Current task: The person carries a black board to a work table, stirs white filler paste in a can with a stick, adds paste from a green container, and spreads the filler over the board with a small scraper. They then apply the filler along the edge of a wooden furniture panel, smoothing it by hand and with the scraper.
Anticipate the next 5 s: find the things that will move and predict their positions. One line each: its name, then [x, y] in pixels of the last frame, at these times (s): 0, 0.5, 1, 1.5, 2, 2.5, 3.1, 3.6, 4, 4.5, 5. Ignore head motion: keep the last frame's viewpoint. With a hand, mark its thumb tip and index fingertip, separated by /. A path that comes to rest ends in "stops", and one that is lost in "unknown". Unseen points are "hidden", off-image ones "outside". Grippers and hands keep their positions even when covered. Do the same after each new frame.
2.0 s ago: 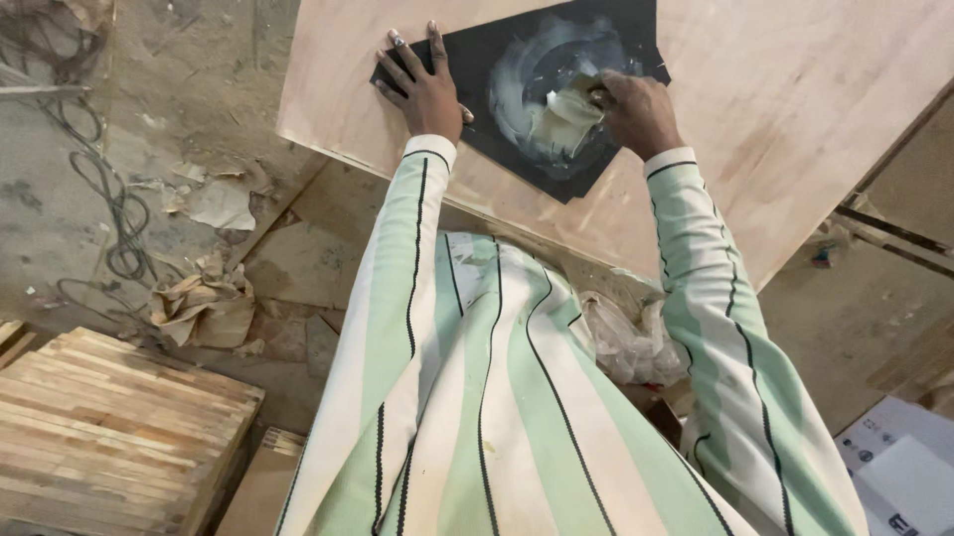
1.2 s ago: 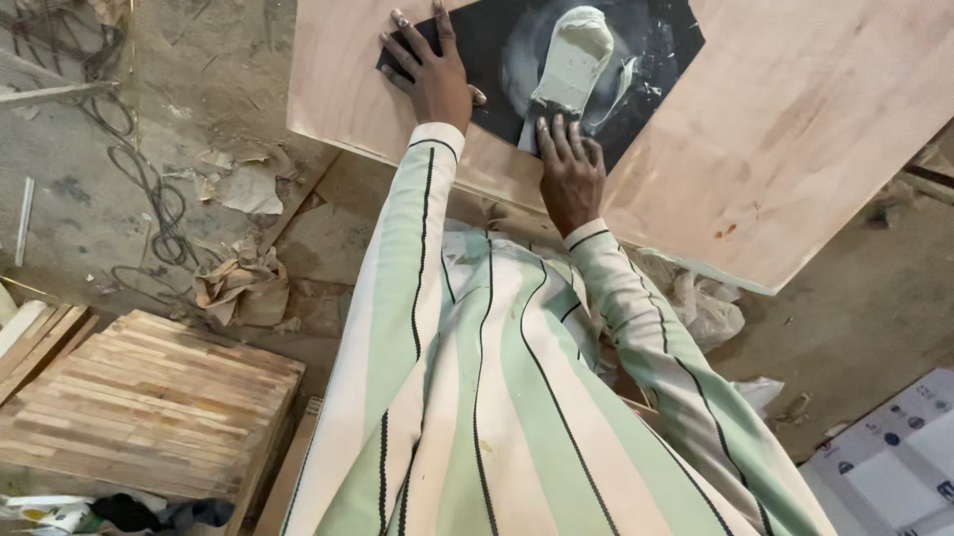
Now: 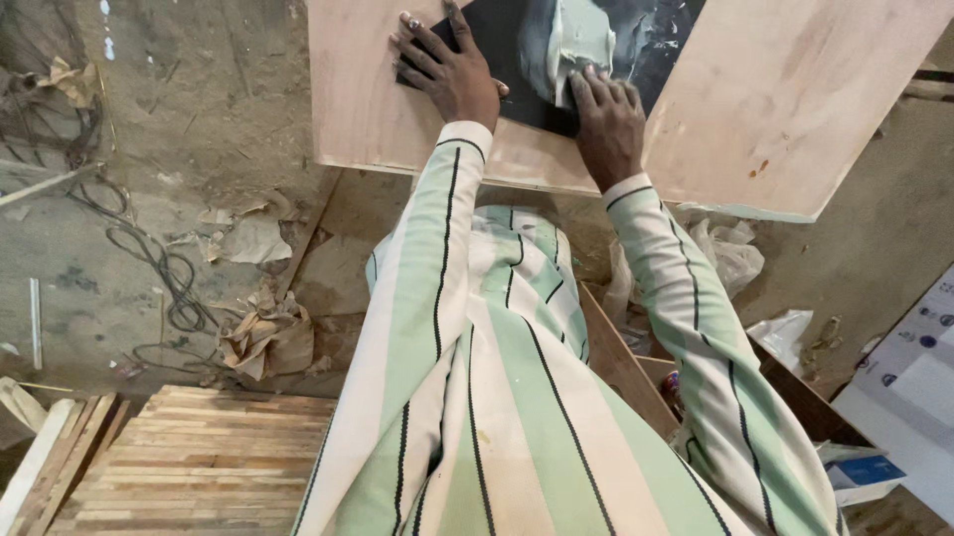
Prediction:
small flat gray scraper: [578, 80] [634, 119] [624, 9] [592, 130] outside [580, 28] [585, 62] [577, 102] [636, 106] [556, 29] [628, 118]
right hand: [587, 93]/[575, 63] [633, 112]/[627, 99] [608, 12]/outside [609, 143]/[596, 114] outside [581, 35]/[547, 22] [585, 52]/[590, 30] [575, 108]/[569, 64] [633, 93]/[629, 80] [568, 55]/[557, 8] [627, 129]/[623, 105]

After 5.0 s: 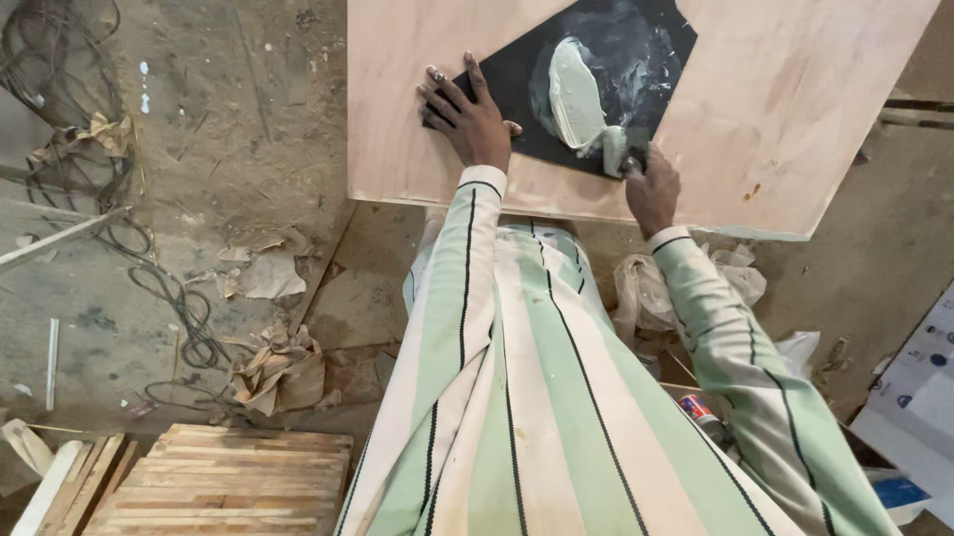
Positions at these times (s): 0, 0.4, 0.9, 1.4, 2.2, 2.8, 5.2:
small flat gray scraper: [625, 150] [583, 96] [578, 152] [600, 98] [607, 158] [560, 76] [567, 162]
right hand: [624, 160]/[620, 139] [582, 84]/[586, 69] [589, 161]/[568, 134] [607, 98]/[604, 88] [606, 165]/[605, 145] [579, 86]/[575, 41] [583, 172]/[564, 150]

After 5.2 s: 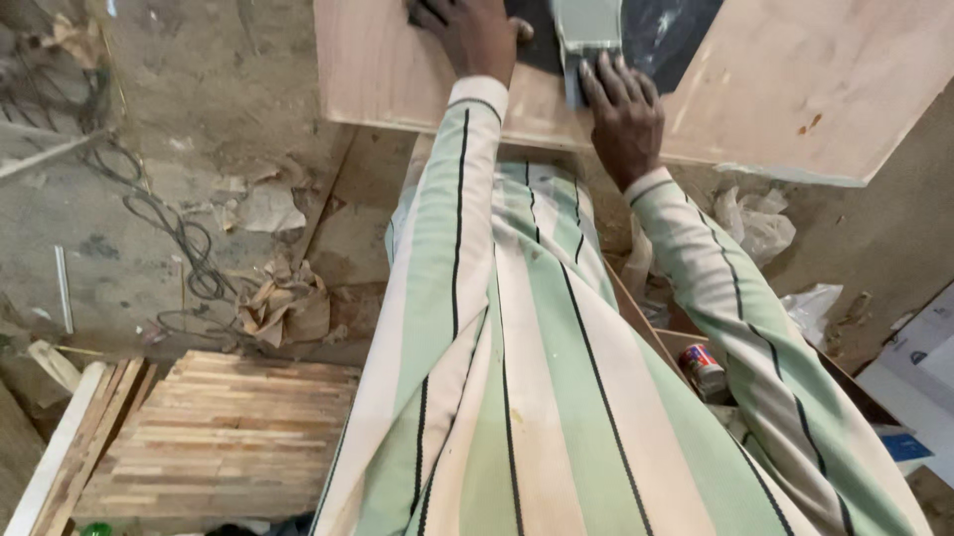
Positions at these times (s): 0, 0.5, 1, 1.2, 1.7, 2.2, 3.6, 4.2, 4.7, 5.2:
small flat gray scraper: [590, 74] [628, 47] [585, 23] [605, 74] [596, 16] [584, 7] [626, 17] [642, 61] [588, 63] [663, 211]
right hand: [608, 88]/[587, 59] [626, 45]/[634, 22] [594, 34]/outside [625, 97]/[607, 64] [601, 5]/[611, 0] [586, 27]/outside [647, 46]/[638, 18] [645, 61]/[655, 38] [574, 75]/[582, 38] [652, 233]/[661, 222]

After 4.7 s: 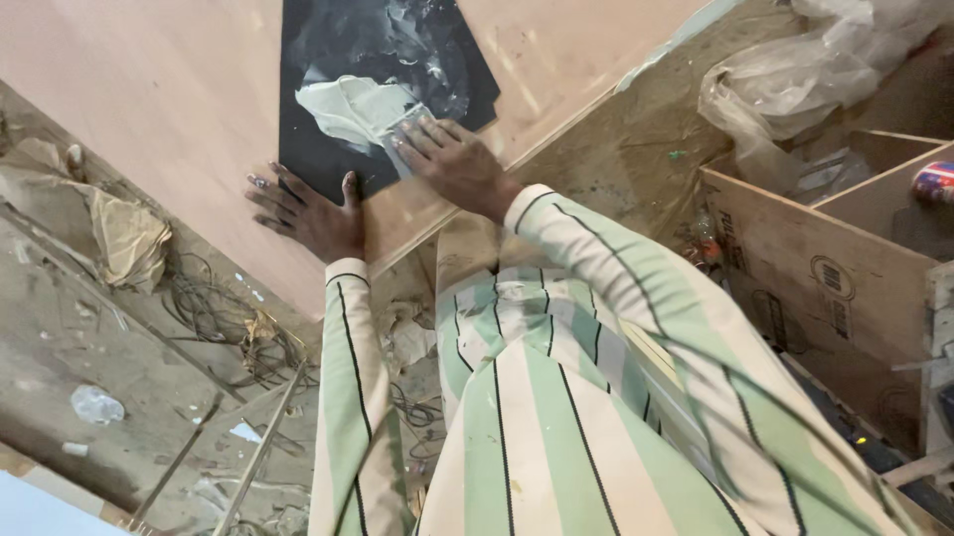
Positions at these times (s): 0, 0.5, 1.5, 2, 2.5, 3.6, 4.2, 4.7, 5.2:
small flat gray scraper: [410, 138] [629, 143] [618, 110] [632, 136] [628, 151] [602, 132] [596, 106] [589, 155] [600, 173]
left hand: [355, 167]/[267, 160] [333, 181]/[252, 177] [319, 188]/[239, 180] [317, 188]/[240, 181] [314, 190]/[238, 183] [318, 185]/[241, 180] [321, 182]/[246, 178] stops
right hand: [409, 157]/[388, 131] [637, 170]/[636, 153] [624, 128]/[616, 104] [637, 159]/[636, 137] [623, 158]/[628, 144] [600, 149]/[596, 136] [641, 143]/[614, 103] [606, 175]/[594, 157] [607, 181]/[597, 167]

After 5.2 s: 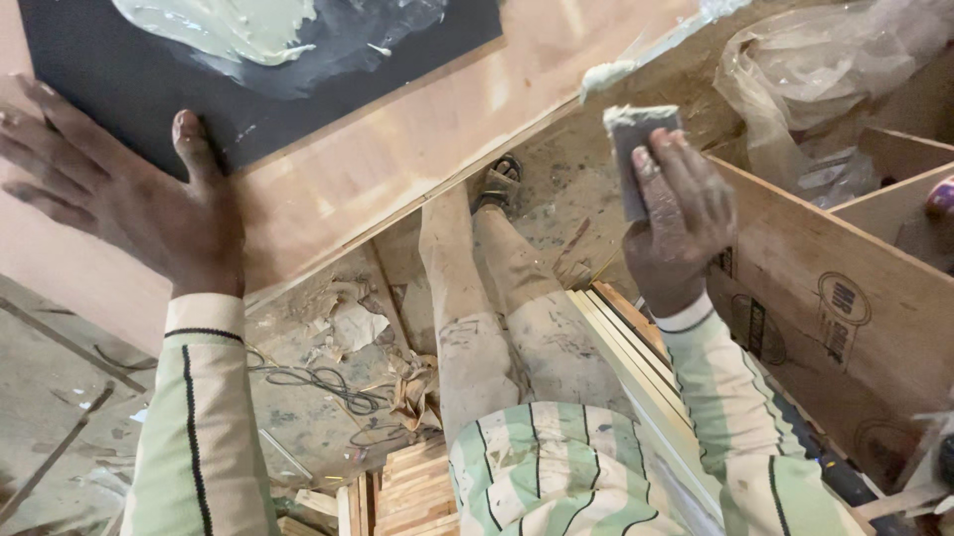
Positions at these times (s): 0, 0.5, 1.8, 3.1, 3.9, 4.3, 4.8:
small flat gray scraper: [642, 152] [548, 187] [617, 132] [696, 114] [548, 98] [512, 194] [544, 198]
left hand: [187, 125]/[30, 94] [196, 126]/[47, 94] [197, 117]/[45, 87] [218, 114]/[85, 84] [205, 105]/[62, 72] [207, 95]/[65, 65] [207, 100]/[62, 64]
right hand: [649, 164]/[642, 140] [598, 195]/[574, 152] [647, 162]/[638, 120] [708, 128]/[727, 94] [584, 138]/[562, 91] [522, 206]/[512, 171] [548, 216]/[527, 201]

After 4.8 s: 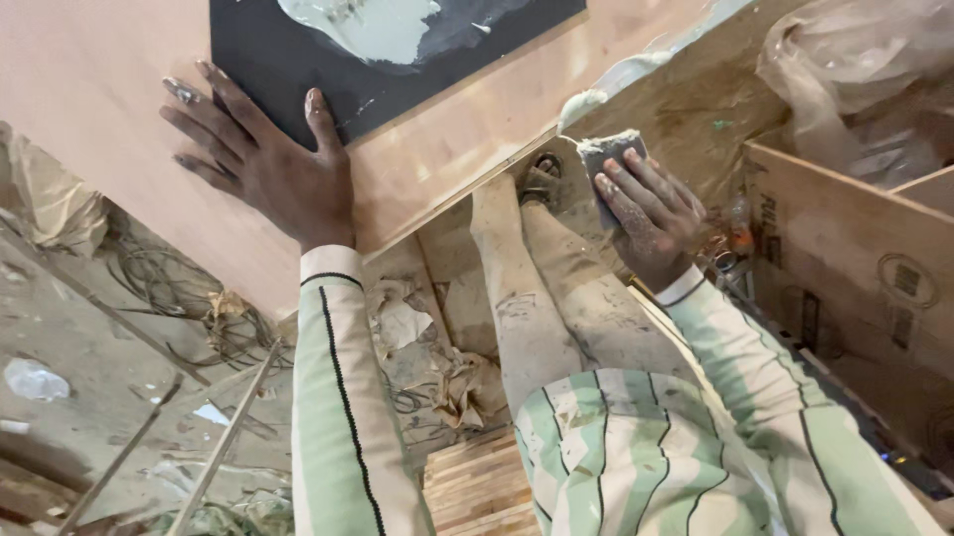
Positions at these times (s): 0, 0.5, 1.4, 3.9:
small flat gray scraper: [613, 167] [540, 162] [515, 143] [613, 217]
left hand: [310, 91]/[201, 64] [322, 92]/[225, 76] [332, 71]/[211, 47] unknown
right hand: [616, 185]/[597, 170] [566, 178]/[549, 146] [544, 164]/[518, 134] [613, 217]/[624, 193]

